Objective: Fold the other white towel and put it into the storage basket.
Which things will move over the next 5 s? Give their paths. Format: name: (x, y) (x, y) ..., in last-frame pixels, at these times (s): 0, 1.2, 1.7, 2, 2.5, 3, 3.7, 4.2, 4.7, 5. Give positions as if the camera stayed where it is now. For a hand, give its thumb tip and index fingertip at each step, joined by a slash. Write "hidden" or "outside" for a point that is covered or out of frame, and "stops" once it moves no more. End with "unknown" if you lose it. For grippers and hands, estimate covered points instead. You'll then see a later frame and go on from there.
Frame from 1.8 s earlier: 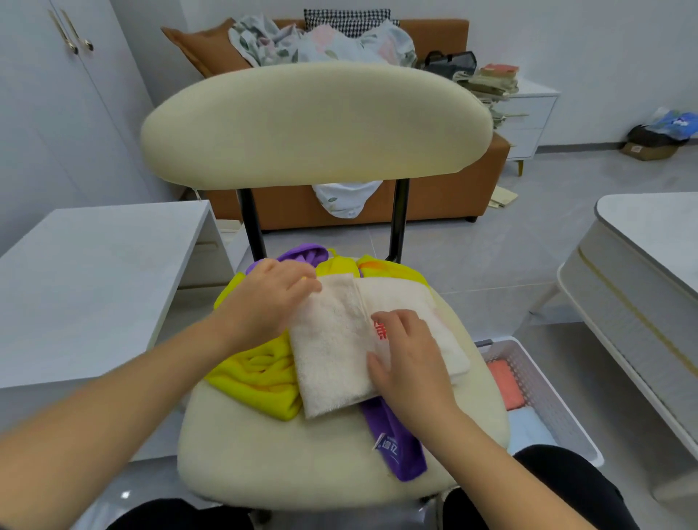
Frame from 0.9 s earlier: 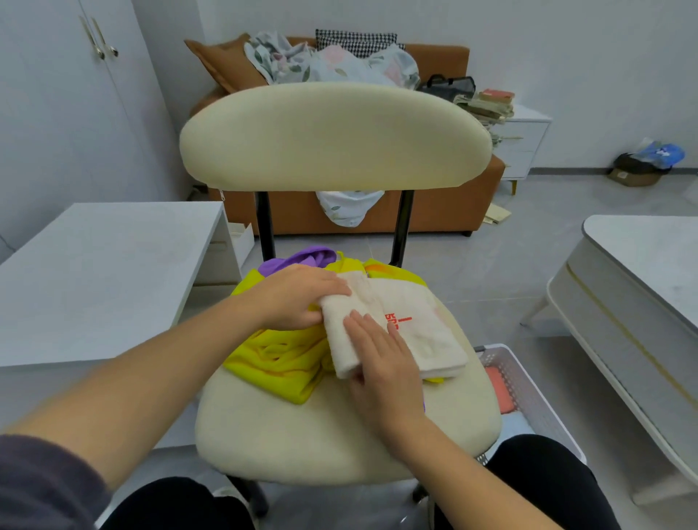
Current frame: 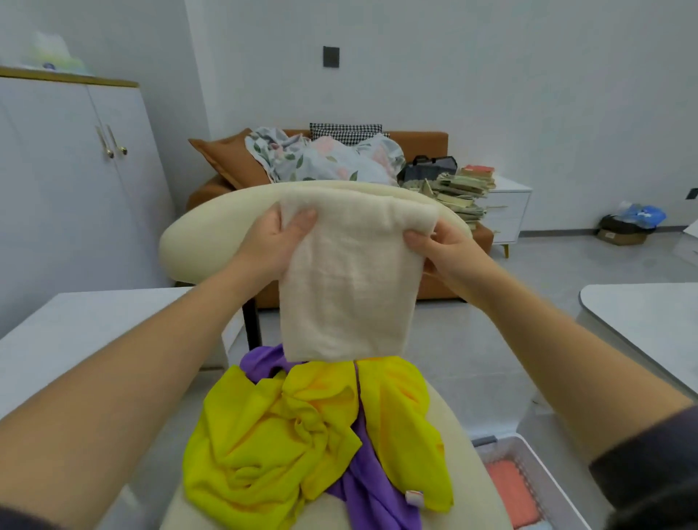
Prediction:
white towel with red print: (351, 275) (328, 422) (331, 407) (339, 442) (338, 502) (334, 495) (333, 505) (320, 501) (320, 507) (336, 498)
left hand: (315, 203)/(318, 204) (287, 396)/(271, 401) (303, 413)/(281, 382) (289, 463)/(307, 410) outside/(310, 477) (312, 507)/(329, 494) (313, 517)/(313, 475) (264, 489)/(261, 501) (276, 487)/(251, 480) (289, 488)/(275, 472)
right hand: (403, 232)/(394, 215) (376, 396)/(379, 414) (375, 408)/(387, 387) (378, 457)/(368, 387) outside/(372, 445) (386, 517)/(359, 455) (343, 498)/(364, 503) outside/(302, 496) (336, 492)/(329, 467) (367, 503)/(366, 422)

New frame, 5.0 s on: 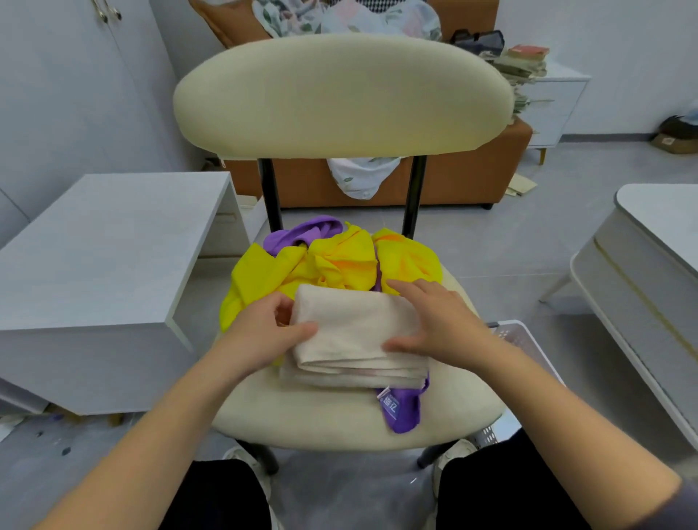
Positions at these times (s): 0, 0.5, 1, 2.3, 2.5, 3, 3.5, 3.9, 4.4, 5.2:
white towel with red print: (356, 335) (485, 284) (575, 306) (367, 308) (373, 314) (341, 323) (346, 323) (347, 323) (344, 322) (341, 321)
left hand: (315, 325)/(303, 313) (441, 272)/(453, 240) (535, 287)/(539, 273) (391, 312)/(320, 250) (367, 309)/(334, 257) (287, 286)/(288, 295) (276, 289)/(274, 303) (279, 296)/(268, 279) (361, 341)/(363, 363) (387, 371)/(375, 339)
right hand: (382, 341)/(384, 283) (543, 327)/(507, 268) (632, 309)/(590, 300) (368, 255)/(379, 245) (379, 256)/(384, 249) (377, 259)/(390, 262) (386, 255)/(405, 269) (387, 266)/(410, 272) (384, 257)/(407, 268) (387, 293)/(393, 264)

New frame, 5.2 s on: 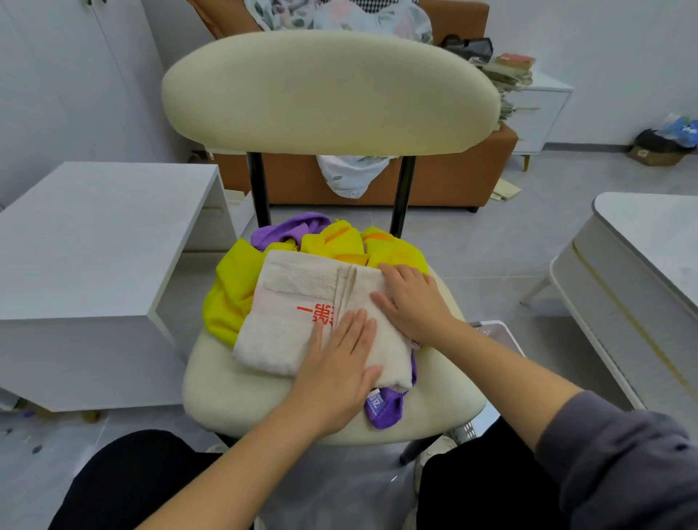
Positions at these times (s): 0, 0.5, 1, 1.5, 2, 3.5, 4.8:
white towel with red print: (327, 317) (334, 321) (378, 306) (375, 319) (368, 279) (384, 279) (367, 297)
left hand: (371, 367)/(360, 335) (271, 317)/(262, 315) (413, 327)/(392, 327) (367, 299)/(349, 299) (361, 260)/(334, 240) (369, 312)/(367, 271) (311, 252)/(307, 267)
right hand: (373, 290)/(380, 261) (405, 299)/(411, 268) (419, 288)/(401, 307) (402, 300)/(413, 291) (386, 326)/(381, 288) (408, 249)/(378, 259) (423, 253)/(410, 267)

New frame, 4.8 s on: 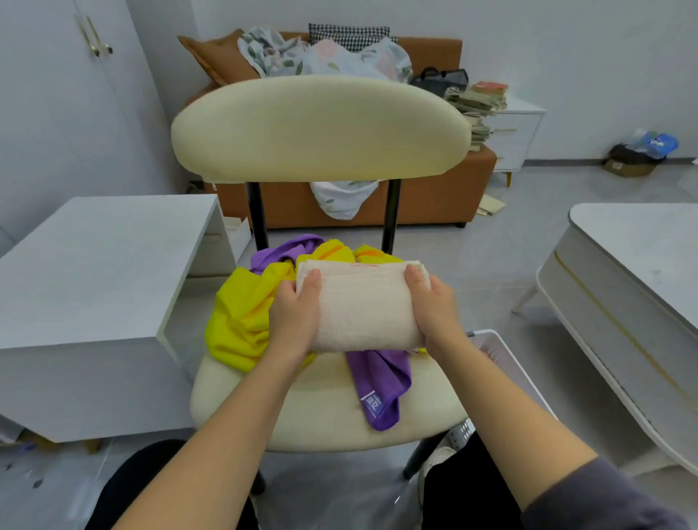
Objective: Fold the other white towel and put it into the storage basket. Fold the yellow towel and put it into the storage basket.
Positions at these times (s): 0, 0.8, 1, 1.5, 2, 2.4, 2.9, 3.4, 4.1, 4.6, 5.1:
white towel with red print: (362, 306) (563, 284) (548, 313) (482, 372) (474, 365) (469, 360) (461, 368) (484, 365) stops
yellow towel: (330, 252) (330, 252) (330, 252) (330, 252) (330, 252) (330, 252) (330, 252) (330, 252) (330, 291) (333, 286) (328, 283)
left hand: (310, 269)/(307, 283) (558, 262)/(543, 288) (532, 305)/(521, 298) (468, 350)/(460, 344) (465, 370)/(469, 359) (457, 389)/(467, 360) (449, 393)/(459, 361) (506, 336)/(503, 318) (321, 295)/(310, 273) (326, 271)/(332, 265) (317, 262)/(315, 269)
right hand: (411, 265)/(400, 278) (593, 266)/(561, 265) (573, 302)/(549, 298) (488, 375)/(488, 370) (476, 370)/(480, 378) (488, 370)/(490, 351) (476, 370)/(477, 351) (526, 360)/(518, 324) (344, 303)/(344, 275) (334, 292)/(334, 258) (320, 304)/(321, 288)

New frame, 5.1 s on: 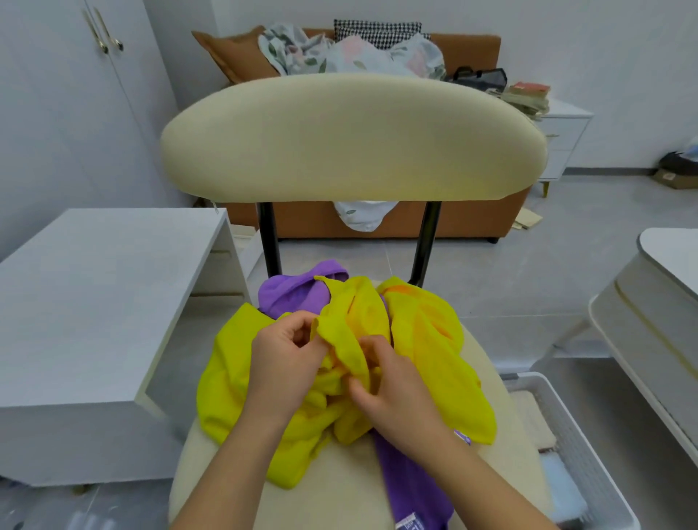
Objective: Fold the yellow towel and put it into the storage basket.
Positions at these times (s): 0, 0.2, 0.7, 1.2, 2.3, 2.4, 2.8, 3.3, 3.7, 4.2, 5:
yellow towel: (351, 339) (345, 339) (334, 351) (340, 357) (401, 273) (401, 277) (360, 361) (383, 279) (375, 249) (454, 266) (385, 193)
left hand: (339, 322)/(335, 333) (317, 303)/(315, 326) (286, 327)/(291, 318) (341, 373)/(321, 356) (263, 60)/(268, 126) (245, 74)/(257, 143) (269, 282)/(274, 306) (250, 135)/(244, 192) outside unknown
right hand: (341, 378)/(342, 350) (383, 341)/(368, 341) (387, 381)/(390, 328) (392, 357)/(401, 341) (488, 188)/(491, 224) (484, 230)/(491, 245) (427, 331)/(433, 331) (535, 243)/(508, 237) outside/(480, 53) outside outside

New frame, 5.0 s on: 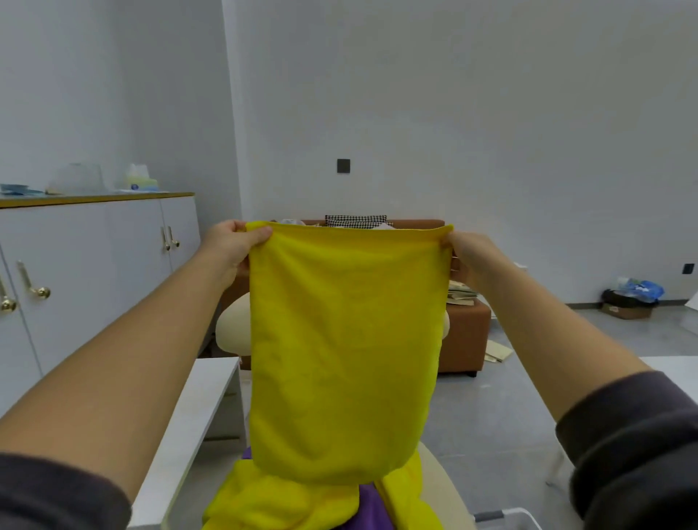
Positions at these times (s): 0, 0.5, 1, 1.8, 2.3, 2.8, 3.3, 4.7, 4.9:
yellow towel: (347, 350) (348, 349) (350, 511) (349, 508) (347, 508) (347, 511) (347, 510) (351, 476) (349, 465)
left hand: (273, 229)/(263, 230) (261, 297)/(263, 294) (280, 458)/(269, 468) (288, 446)/(282, 466) (295, 450)/(287, 466) (297, 458)/(297, 457) (290, 453)/(292, 434) (294, 433)/(282, 435) (285, 418)/(279, 413)
right hand: (442, 240)/(441, 241) (445, 295)/(434, 305) (429, 448)/(428, 470) (410, 451)/(418, 462) (403, 452)/(411, 468) (397, 456)/(395, 462) (402, 463)/(402, 462) (424, 414)/(421, 413) (426, 412)/(425, 408)

